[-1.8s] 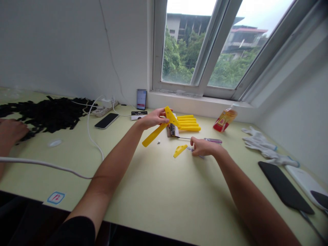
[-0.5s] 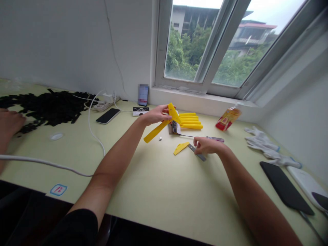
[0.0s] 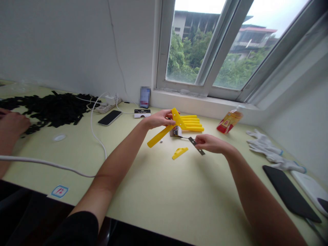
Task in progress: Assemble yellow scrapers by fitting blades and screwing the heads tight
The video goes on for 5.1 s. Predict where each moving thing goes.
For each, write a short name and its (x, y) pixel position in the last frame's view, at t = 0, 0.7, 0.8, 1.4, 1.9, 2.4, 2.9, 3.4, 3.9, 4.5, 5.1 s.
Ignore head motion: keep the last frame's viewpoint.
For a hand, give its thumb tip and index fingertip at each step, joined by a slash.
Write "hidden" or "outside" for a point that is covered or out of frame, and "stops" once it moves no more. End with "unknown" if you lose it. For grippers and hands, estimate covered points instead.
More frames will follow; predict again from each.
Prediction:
yellow scraper handle: (165, 131) (179, 142) (177, 143) (178, 142) (189, 141) (180, 138) (178, 137) (155, 123) (158, 127) (166, 138) (170, 142)
metal scraper blade: (197, 146) (212, 124) (211, 125) (209, 127) (196, 117) (192, 118) (188, 117) (159, 104) (166, 106) (178, 122) (182, 129)
yellow clamp plate: (180, 152) (180, 152) (180, 152) (180, 152) (180, 152) (180, 152) (180, 152) (180, 152) (180, 152) (199, 124) (195, 128)
left hand: (177, 124)/(181, 115) (192, 136)/(194, 131) (192, 136)/(193, 131) (192, 136)/(192, 131) (198, 128)/(195, 121) (198, 118)/(193, 122) (193, 114)/(188, 119) (159, 101)/(157, 103) (167, 106)/(163, 107) (178, 122)/(177, 123) (181, 122)/(184, 128)
right hand: (196, 147)/(198, 147) (211, 122)/(208, 121) (210, 124)/(208, 122) (212, 123)/(216, 121) (206, 118)/(208, 120) (197, 122)/(201, 126) (198, 122)/(199, 121) (174, 148)/(170, 146) (183, 153)/(184, 154) (197, 127)/(195, 129) (192, 128)/(191, 126)

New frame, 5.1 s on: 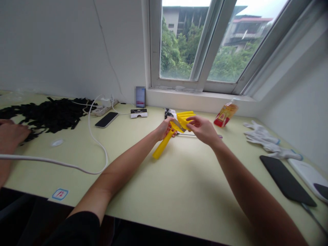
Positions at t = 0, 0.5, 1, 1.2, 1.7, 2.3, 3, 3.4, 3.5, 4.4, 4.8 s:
yellow scraper handle: (167, 139) (169, 141) (168, 140) (164, 133) (151, 121) (152, 122) (152, 123) (157, 128) (159, 131) (163, 135) (163, 135)
metal scraper blade: (177, 126) (180, 122) (179, 121) (175, 115) (159, 101) (162, 104) (162, 104) (171, 110) (175, 113) (180, 115) (179, 114)
yellow clamp plate: (183, 123) (178, 127) (177, 125) (172, 118) (151, 105) (154, 108) (155, 108) (161, 113) (165, 117) (174, 120) (175, 117)
left hand: (176, 119)/(179, 125) (178, 120)/(182, 123) (184, 124)/(183, 124) (177, 116)/(175, 117) (161, 101)/(158, 105) (162, 104)/(160, 107) (164, 104)/(160, 107) (171, 112)/(169, 113) (177, 117)/(174, 117) (186, 121)/(183, 125) (182, 119)/(180, 119)
right hand: (187, 125)/(186, 122) (182, 126)/(181, 125) (181, 126)/(185, 120) (189, 122)/(189, 119) (161, 140)/(158, 140) (160, 139)/(158, 140) (160, 140)/(159, 141) (183, 116)/(183, 117) (184, 114)/(184, 113) (177, 119)/(180, 111) (178, 122)/(178, 113)

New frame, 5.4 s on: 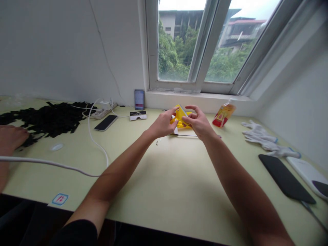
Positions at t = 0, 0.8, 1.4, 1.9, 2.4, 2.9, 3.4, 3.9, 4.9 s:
yellow scraper handle: (173, 122) (150, 119) (151, 120) (151, 121) (154, 122) (151, 121) (152, 122) (160, 128) (150, 164)
metal scraper blade: (184, 112) (157, 98) (157, 98) (158, 98) (163, 101) (159, 100) (160, 102) (169, 107) (159, 135)
yellow clamp plate: (181, 115) (157, 102) (156, 103) (158, 102) (162, 105) (158, 104) (159, 106) (168, 111) (159, 140)
small silver screw: hidden hidden hidden hidden (168, 132) (192, 141) hidden hidden (170, 139)
left hand: (178, 122)/(180, 108) (161, 107)/(159, 109) (163, 107)/(159, 108) (163, 107)/(160, 108) (166, 110)/(163, 111) (163, 110)/(161, 110) (165, 111)/(162, 111) (174, 117)/(169, 119) (166, 146)/(163, 151)
right hand: (182, 118)/(186, 109) (160, 141)/(156, 140) (161, 140)/(158, 142) (160, 142)/(159, 143) (169, 132)/(168, 133) (190, 136)/(186, 137) (199, 145)/(196, 144) (195, 143)/(192, 142) (172, 141)/(171, 142)

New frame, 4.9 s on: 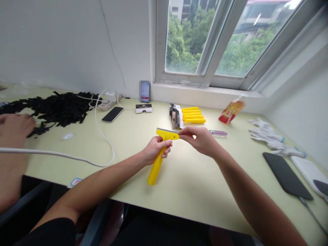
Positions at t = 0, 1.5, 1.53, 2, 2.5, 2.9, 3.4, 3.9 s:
screwdriver with clear purple handle: (210, 132) (210, 132) (210, 132) (210, 132) (213, 133) (221, 135) (220, 138) (217, 139)
small silver screw: (178, 135) (174, 143) stops
right hand: (181, 137)/(180, 137) (173, 143)/(170, 135) (173, 143)/(170, 135) (200, 131)/(197, 125) (219, 135)/(216, 134) (233, 136)/(229, 133) (229, 139)/(225, 136) (227, 137)/(224, 133)

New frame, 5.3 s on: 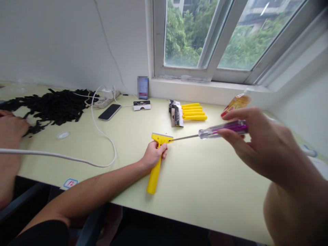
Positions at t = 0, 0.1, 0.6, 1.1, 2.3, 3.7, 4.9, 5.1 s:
yellow scraper handle: (157, 163) (155, 163) (155, 162) (156, 162) (156, 163) (155, 163) (142, 133) (142, 135)
metal scraper blade: (163, 135) (161, 136) (160, 135) (163, 135) (162, 136) (160, 134) (139, 111) (148, 110)
yellow clamp plate: (162, 139) (161, 140) (160, 139) (163, 139) (162, 140) (159, 139) (140, 115) (147, 115)
screwdriver with clear purple handle: (201, 135) (199, 135) (199, 133) (202, 139) (203, 134) (201, 133) (178, 132) (186, 134)
left hand: (169, 144)/(165, 149) (169, 144)/(165, 149) (168, 143)/(164, 148) (169, 144)/(164, 150) (168, 145)/(166, 149) (168, 143)/(164, 146) (141, 119)/(144, 117) (147, 120)/(142, 120)
right hand: (220, 135)/(218, 119) (220, 137)/(216, 119) (218, 133)/(221, 115) (218, 138)/(221, 121) (219, 134)/(220, 112) (217, 132)/(216, 115) (188, 133)/(184, 131) (171, 134)/(167, 133)

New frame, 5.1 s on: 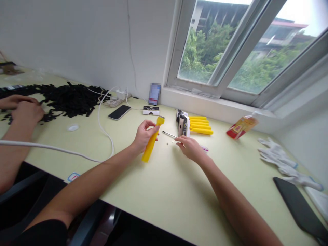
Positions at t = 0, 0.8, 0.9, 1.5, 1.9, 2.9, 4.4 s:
yellow scraper handle: (153, 139) (154, 140) (155, 140) (158, 138) (158, 135) (164, 158) (161, 155)
metal scraper blade: (162, 117) (172, 128) (173, 128) (172, 130) (170, 127) (175, 137) (174, 136)
yellow clamp plate: (160, 121) (169, 130) (170, 130) (169, 132) (168, 129) (173, 140) (172, 140)
left hand: (160, 126)/(155, 125) (165, 139)/(164, 138) (165, 139)/(165, 138) (164, 139)/(164, 136) (162, 135)/(166, 133) (173, 143)/(170, 140) (171, 142)/(166, 138)
right hand: (178, 143)/(174, 142) (173, 139)/(173, 139) (172, 140)/(171, 141) (178, 133)/(178, 130) (170, 143)/(168, 143) (176, 134)/(176, 133) (193, 147)/(191, 142)

